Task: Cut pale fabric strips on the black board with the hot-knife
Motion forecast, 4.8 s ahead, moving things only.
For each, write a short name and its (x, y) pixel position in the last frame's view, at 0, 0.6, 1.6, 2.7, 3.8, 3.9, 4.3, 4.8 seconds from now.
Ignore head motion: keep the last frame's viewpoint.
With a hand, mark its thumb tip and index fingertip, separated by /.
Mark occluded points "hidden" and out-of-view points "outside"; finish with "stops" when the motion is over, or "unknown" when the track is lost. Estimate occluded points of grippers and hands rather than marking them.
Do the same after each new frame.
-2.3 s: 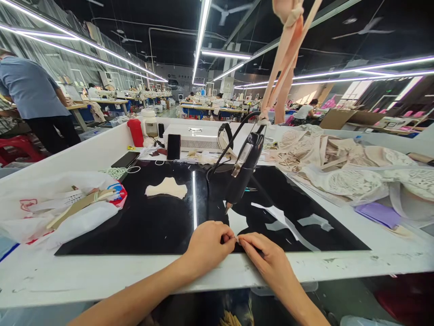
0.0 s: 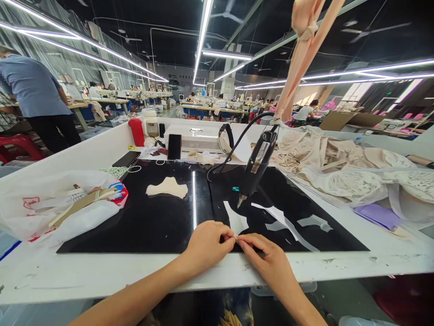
sheer pale fabric piece: (237, 222) (238, 222) (237, 222) (237, 222) (249, 201) (261, 190) (287, 176) (232, 235)
left hand: (232, 239)/(234, 247) (232, 239)/(234, 247) (232, 238)/(233, 248) (232, 240)/(234, 247) (238, 238)/(240, 247) (239, 238)/(242, 246) (242, 242)/(243, 244) (218, 222)/(221, 220)
right hand: (241, 242)/(235, 243) (241, 241)/(236, 245) (241, 242)/(236, 245) (240, 242)/(236, 246) (259, 177)/(256, 178) (262, 171)/(260, 171) (298, 160)/(291, 167) (259, 208)/(251, 220)

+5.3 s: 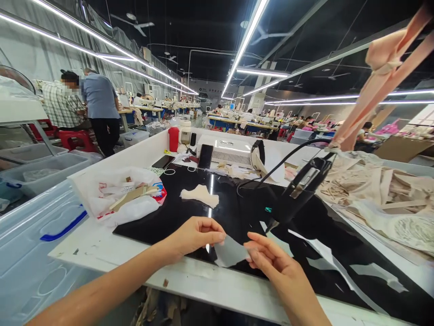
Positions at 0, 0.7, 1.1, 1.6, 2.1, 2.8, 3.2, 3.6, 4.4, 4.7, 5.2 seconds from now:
sheer pale fabric piece: (230, 252) (208, 244) (209, 246) (210, 239) (213, 234) stops
sheer pale fabric piece: (329, 266) (329, 266) (329, 266) (329, 266) (329, 266) (351, 270) (372, 270) (246, 247) (212, 255) (215, 253) (217, 251)
left hand: (228, 237)/(224, 240) (200, 230)/(198, 231) (204, 229)/(199, 230) (208, 219)/(209, 219) (208, 228)/(210, 231) (209, 222)/(210, 223) (207, 218)/(209, 220) (236, 264)/(233, 255) (211, 241)/(200, 248) (207, 237)/(195, 248) (205, 231)/(191, 245)
right hand: (253, 249)/(248, 237) (223, 250)/(223, 257) (225, 254)/(224, 262) (234, 251)/(233, 253) (315, 256)/(311, 259) (356, 259)/(349, 257) (382, 253)/(372, 255) (247, 253)/(241, 258) (226, 251)/(223, 260) (231, 250)/(237, 274) (235, 252)/(245, 282)

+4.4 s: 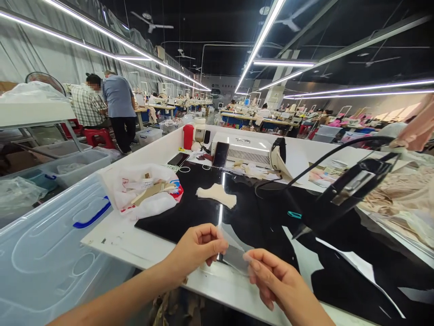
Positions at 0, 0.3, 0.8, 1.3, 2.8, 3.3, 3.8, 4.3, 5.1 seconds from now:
sheer pale fabric piece: (235, 257) (239, 256) (244, 255) (240, 250) (242, 261) (240, 258) (239, 252) (237, 249) (226, 229)
left hand: (233, 243)/(219, 248) (228, 238)/(214, 247) (225, 232)/(210, 244) (221, 233)/(210, 236) (231, 251)/(223, 253) (242, 273)/(237, 248) (240, 259)/(231, 263) (233, 246)/(230, 250) (222, 232)/(216, 233)
right hand: (249, 255)/(243, 263) (254, 254)/(259, 279) (259, 257)/(268, 289) (254, 261)/(257, 280) (249, 270)/(252, 249) (242, 255)/(238, 263) (263, 251)/(258, 244) (241, 248)/(239, 254) (235, 233)/(230, 233)

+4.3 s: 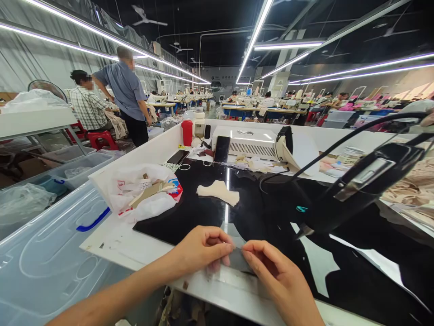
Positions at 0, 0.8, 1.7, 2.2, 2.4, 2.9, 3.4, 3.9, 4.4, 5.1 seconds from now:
black hot-knife cutter: (356, 188) (356, 188) (356, 188) (356, 188) (356, 188) (356, 188) (355, 188) (301, 178) (282, 177) (278, 177)
sheer pale fabric piece: (237, 258) (228, 234) (228, 234) (240, 238) stops
left hand: (236, 248)/(233, 252) (225, 232)/(219, 233) (223, 230)/(218, 233) (231, 234)/(229, 239) (234, 238)/(233, 242) (234, 239)/(233, 241) (238, 246)/(234, 245) (238, 245)/(235, 245) (239, 246)/(234, 248) (235, 242)/(235, 246)
right hand: (245, 251)/(244, 256) (238, 234)/(233, 232) (237, 235)/(232, 233) (237, 234)/(232, 233) (238, 234)/(232, 232) (242, 235)/(236, 226) (356, 203)/(342, 176) (273, 186)/(287, 173) (258, 184)/(272, 174) (254, 184)/(267, 175)

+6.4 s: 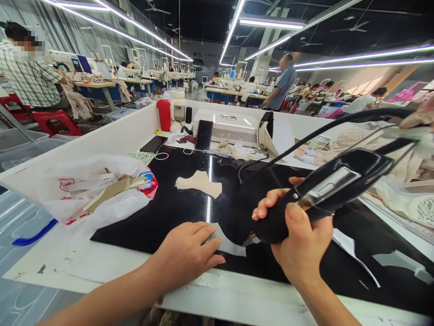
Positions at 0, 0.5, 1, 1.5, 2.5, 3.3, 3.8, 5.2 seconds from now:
black hot-knife cutter: (324, 193) (320, 193) (320, 198) (310, 194) (322, 205) (270, 181) (242, 178) (241, 182)
left hand: (225, 261)/(218, 243) (224, 257)/(220, 241) (233, 263)/(230, 245) (237, 270)/(238, 249) (238, 271)/(238, 249) (184, 245)/(187, 237) (187, 245)/(186, 242) (175, 253)/(182, 247)
right hand: (282, 201)/(291, 183) (284, 199)/(295, 184) (286, 205)/(298, 196) (279, 201)/(289, 199) (284, 211)/(298, 195) (229, 194)/(244, 177) (205, 189)/(221, 174) (201, 194)/(216, 181)

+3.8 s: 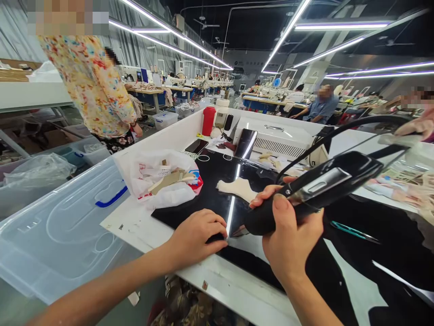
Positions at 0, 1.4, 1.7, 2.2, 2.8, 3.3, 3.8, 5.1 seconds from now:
black hot-knife cutter: (315, 191) (312, 194) (312, 202) (367, 207) (362, 201) (341, 200) (330, 202) (328, 196)
left hand: (227, 244)/(226, 241) (219, 247)/(223, 244) (218, 245)/(222, 242) (221, 255)/(227, 252) (238, 260)/(258, 240) (234, 260)/(257, 238) (233, 254)/(251, 230) (234, 262)/(254, 229)
right hand: (274, 193)/(287, 183) (268, 197)/(279, 188) (267, 201)/(278, 192) (315, 202)/(328, 192) (311, 198)/(323, 191) (299, 196)/(313, 188) (288, 201)/(299, 190) (287, 194)/(300, 185)

